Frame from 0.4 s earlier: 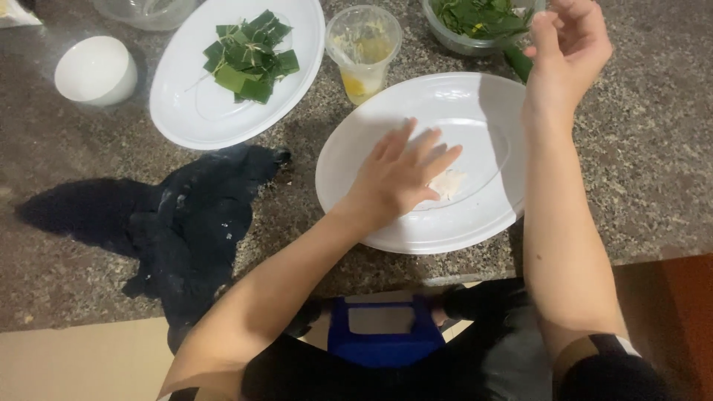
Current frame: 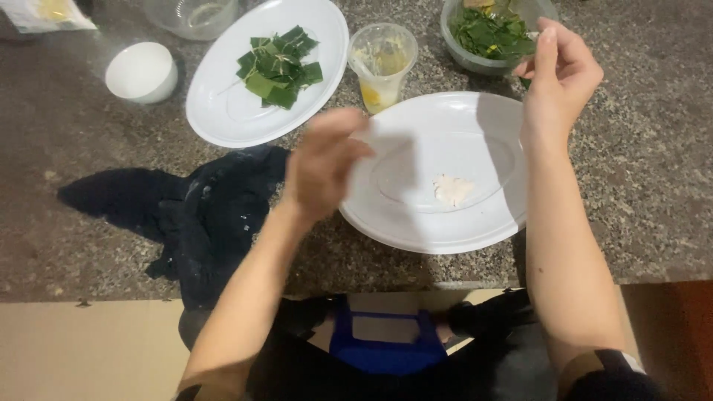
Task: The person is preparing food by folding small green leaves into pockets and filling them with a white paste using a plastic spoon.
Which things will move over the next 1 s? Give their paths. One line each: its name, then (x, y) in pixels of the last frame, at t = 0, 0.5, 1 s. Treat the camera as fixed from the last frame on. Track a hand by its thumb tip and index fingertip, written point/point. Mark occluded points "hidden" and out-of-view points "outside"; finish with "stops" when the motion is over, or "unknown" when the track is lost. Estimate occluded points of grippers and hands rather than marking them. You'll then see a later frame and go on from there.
left hand: (362, 151)/(364, 126) (299, 165)/(286, 170) (281, 190)/(281, 184)

